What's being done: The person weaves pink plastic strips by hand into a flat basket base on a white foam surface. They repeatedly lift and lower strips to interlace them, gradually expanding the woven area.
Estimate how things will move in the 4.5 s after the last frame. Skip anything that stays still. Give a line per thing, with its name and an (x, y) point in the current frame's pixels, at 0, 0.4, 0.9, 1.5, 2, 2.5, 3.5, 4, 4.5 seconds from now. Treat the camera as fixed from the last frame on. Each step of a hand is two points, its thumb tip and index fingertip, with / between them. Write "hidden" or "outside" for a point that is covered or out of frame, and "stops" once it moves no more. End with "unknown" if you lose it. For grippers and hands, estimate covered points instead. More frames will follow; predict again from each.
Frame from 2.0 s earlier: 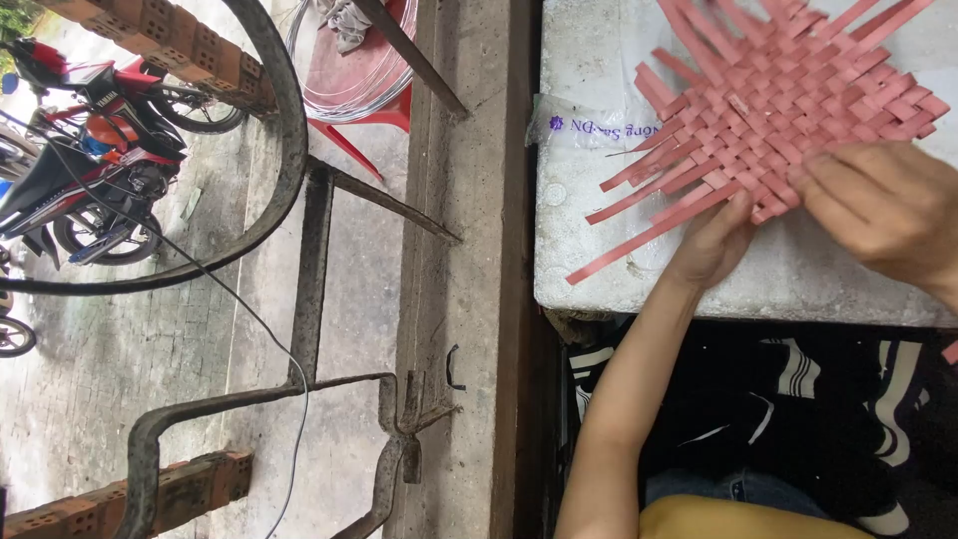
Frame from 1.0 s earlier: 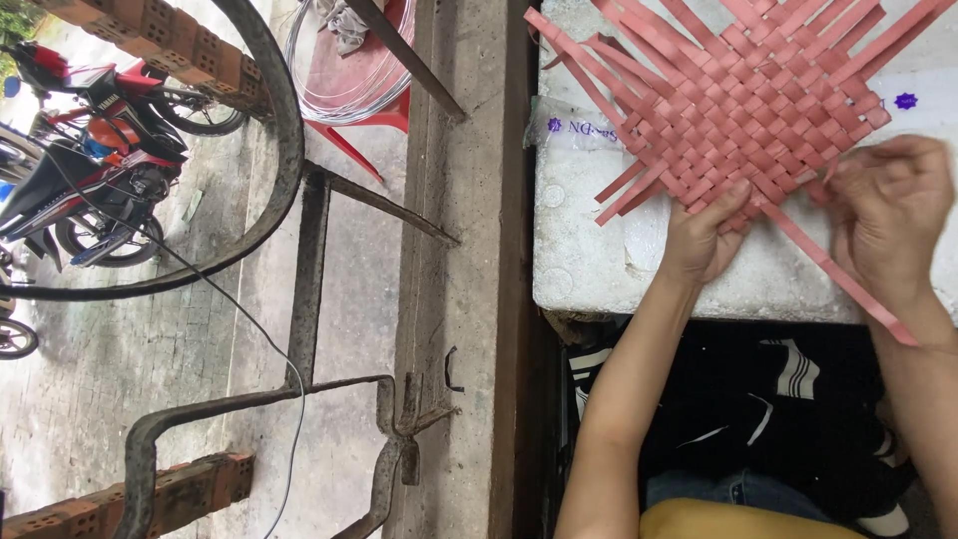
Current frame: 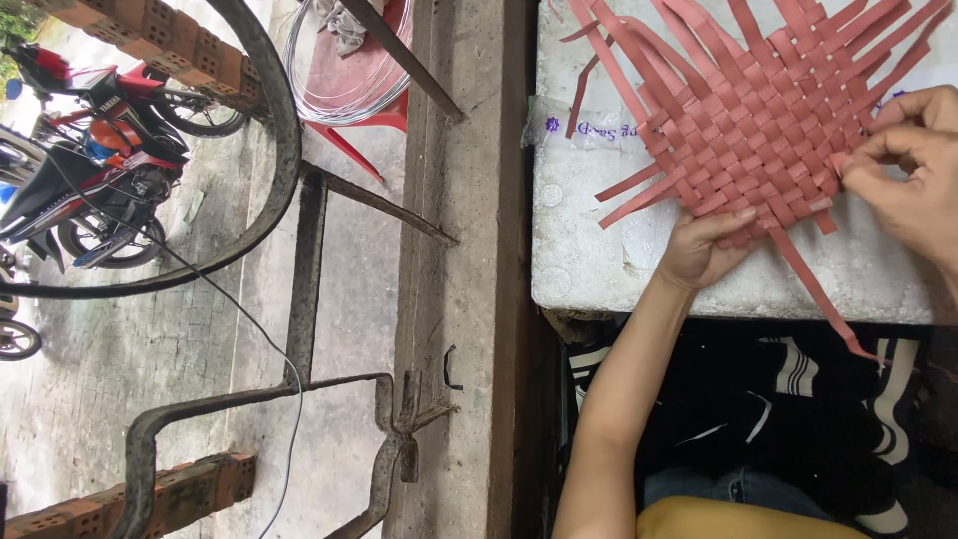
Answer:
pink woven plastic strip mat: (759, 132) (753, 150) (744, 159) (756, 165) (761, 164) (754, 152) (767, 154) (781, 153) (792, 159)
left hand: (743, 206)/(732, 169) (743, 211)/(732, 180) (743, 208)/(732, 185) (743, 214)/(731, 198) (746, 214)/(731, 204) (745, 214)/(725, 212) (742, 215)/(718, 224) (748, 211)/(717, 226) (751, 212)/(719, 232)
right hand: (837, 157)/(853, 166) (838, 171)/(856, 189) (829, 172)/(836, 178) (836, 189)/(854, 203) (840, 180)/(859, 179) (821, 184)/(851, 167) (833, 181)/(937, 94) (856, 173)/(954, 91) (878, 270)/(870, 251)

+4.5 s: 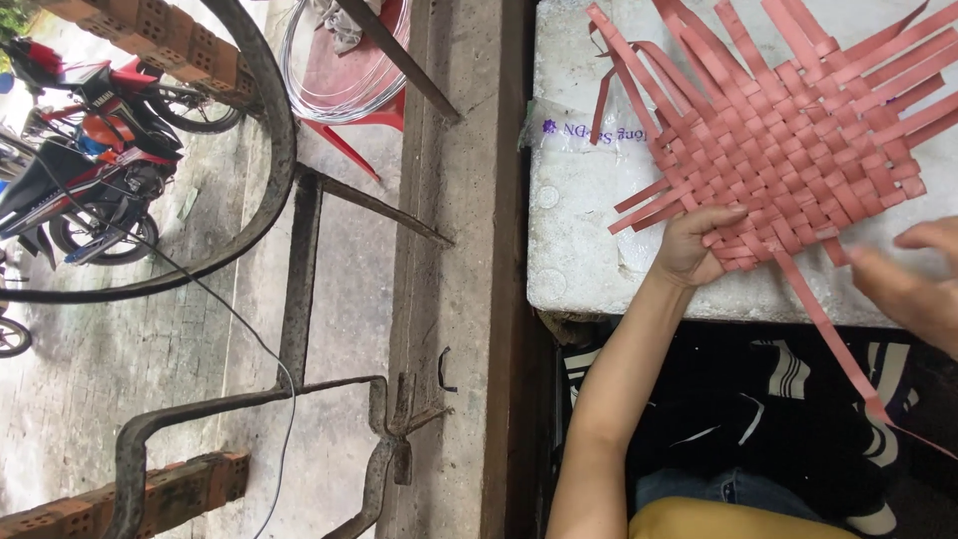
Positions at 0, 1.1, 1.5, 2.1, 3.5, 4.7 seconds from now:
pink woven plastic strip mat: (781, 160) (783, 157) (778, 151) (770, 147) (747, 145) (764, 153)
left hand: (742, 213)/(710, 233) (751, 219)/(769, 207) (752, 212)/(778, 198) (747, 207)/(770, 189) (741, 203)/(757, 190) (747, 202)/(769, 193)
right hand: (866, 270)/(858, 251) (813, 226)/(833, 211) (813, 220)/(818, 206) (810, 200)/(814, 197) (786, 185)/(802, 186) (814, 207)/(818, 206)

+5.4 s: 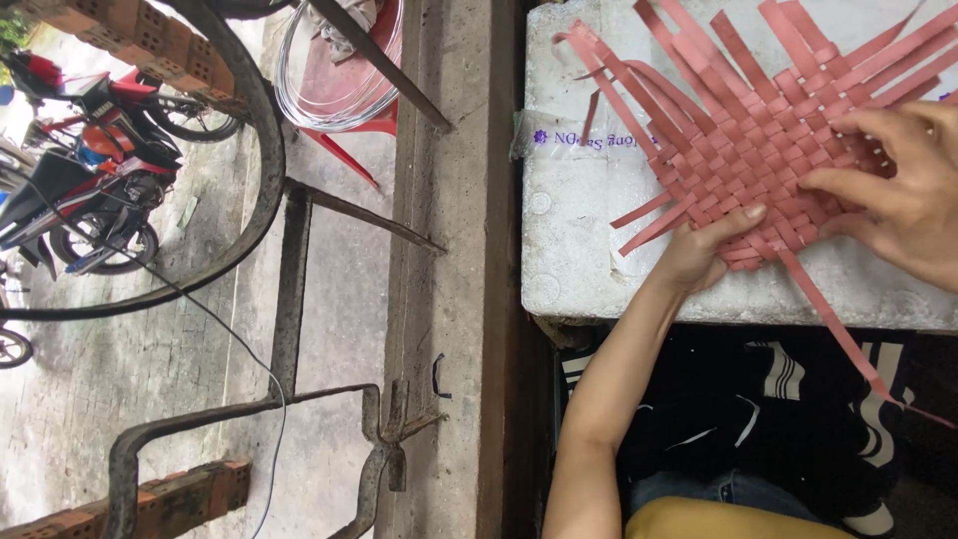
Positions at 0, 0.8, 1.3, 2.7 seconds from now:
pink woven plastic strip mat: (774, 160) (775, 158) (779, 163) (797, 171)
left hand: (746, 208)/(765, 195) (752, 209)/(770, 193) (748, 216)/(764, 197) (783, 224)/(805, 213)
right hand: (816, 229)/(812, 176) (810, 219)/(814, 197) (832, 232)/(822, 221) (842, 225)/(822, 226)

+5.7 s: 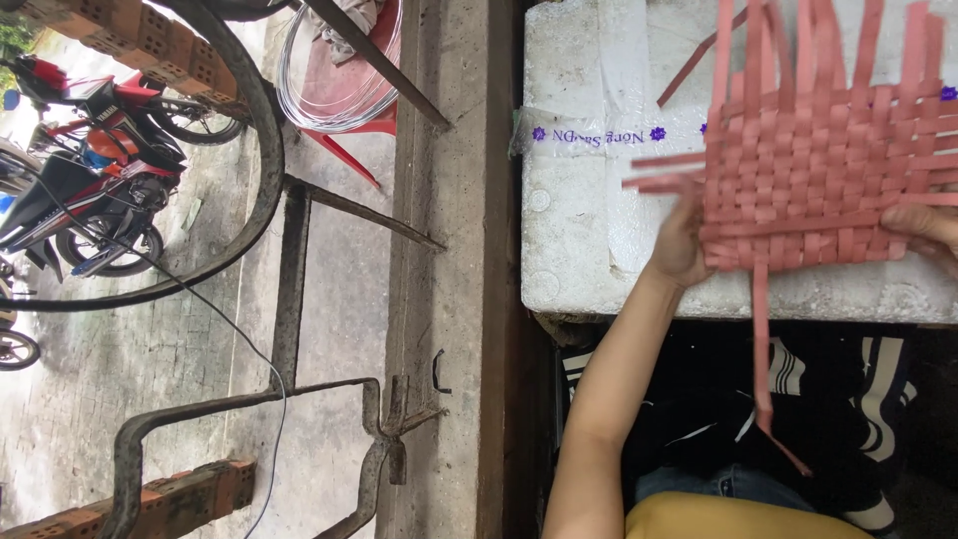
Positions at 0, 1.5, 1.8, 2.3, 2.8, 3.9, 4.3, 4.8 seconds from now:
pink woven plastic strip mat: (816, 177) (776, 137) (766, 130) (759, 129) (756, 125) stops
left hand: (691, 182)/(756, 183) (749, 199)/(747, 194) (747, 208)/(737, 193) (750, 199)/(752, 165) (747, 197)/(749, 166) (737, 195)/(737, 166) (729, 184)/(721, 150) (732, 190)/(727, 154)
right hand: (883, 208)/(861, 187) (747, 214)/(751, 179) (690, 178)/(703, 163) (705, 170)/(746, 190) (716, 156)/(745, 183) (713, 164)/(728, 169) (732, 144)/(734, 177) (719, 168)/(728, 177)

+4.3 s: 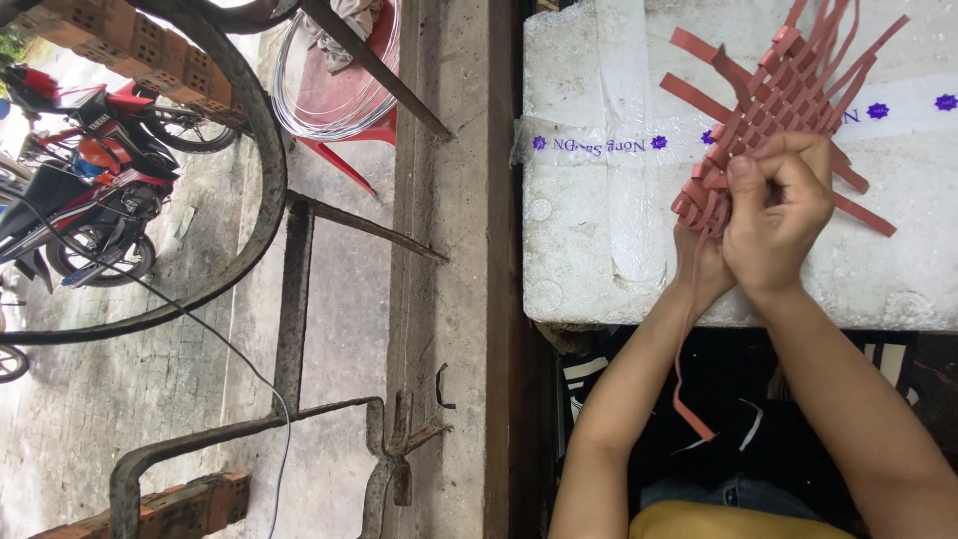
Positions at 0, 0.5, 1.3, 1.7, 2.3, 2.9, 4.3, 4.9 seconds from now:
left hand: (735, 192)/(727, 157) (739, 198)/(733, 161) (751, 200)/(735, 158) (750, 200)/(729, 159) (755, 202)/(732, 148) (744, 194)/(738, 149) (748, 203)/(756, 188) (746, 199)/(756, 206)
right hand: (741, 153)/(742, 186) (726, 177)/(735, 186) (748, 187)/(745, 189) (751, 181)/(747, 185) (727, 197)/(725, 193) (715, 195)/(720, 187) (727, 177)/(744, 186) (714, 167)/(727, 173)

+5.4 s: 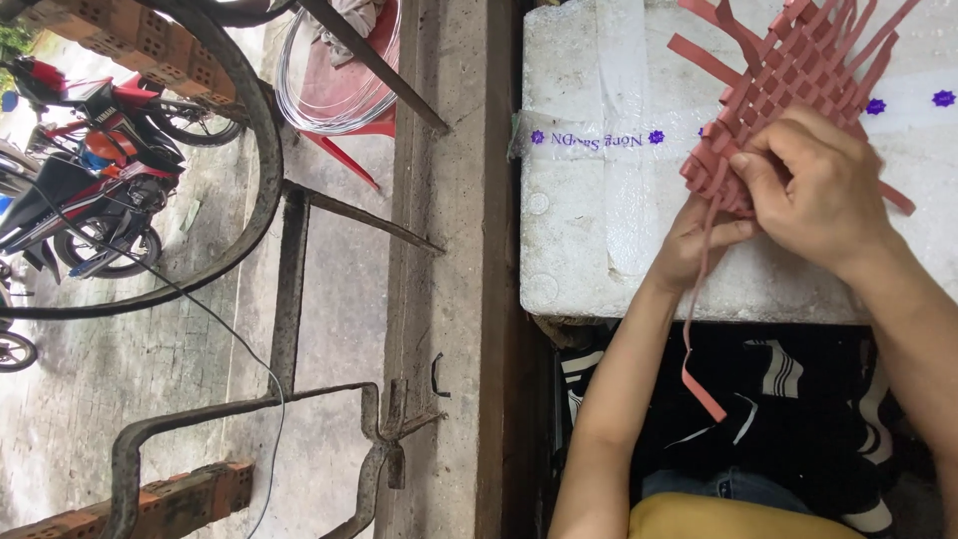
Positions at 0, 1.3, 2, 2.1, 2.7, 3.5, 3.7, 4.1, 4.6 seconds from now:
pink woven plastic strip mat: (778, 105) (803, 119) (798, 112) (797, 113) (779, 119) (805, 130) (764, 113) (769, 119) (781, 136)
left hand: (753, 224)/(756, 167) (708, 186)/(710, 162) (699, 184)/(696, 160) (701, 186)/(699, 161) (735, 189)/(697, 153) (736, 199)/(713, 162) (718, 188)/(693, 160) (703, 182)/(688, 161) (725, 188)/(716, 167)
right hand: (742, 150)/(755, 164) (741, 183)/(772, 189) (891, 150)/(919, 143) (880, 162)/(925, 141) (818, 180)/(845, 143) (714, 175)/(758, 178) (742, 177)/(763, 169) (852, 160)/(854, 162) (859, 166)/(881, 147)

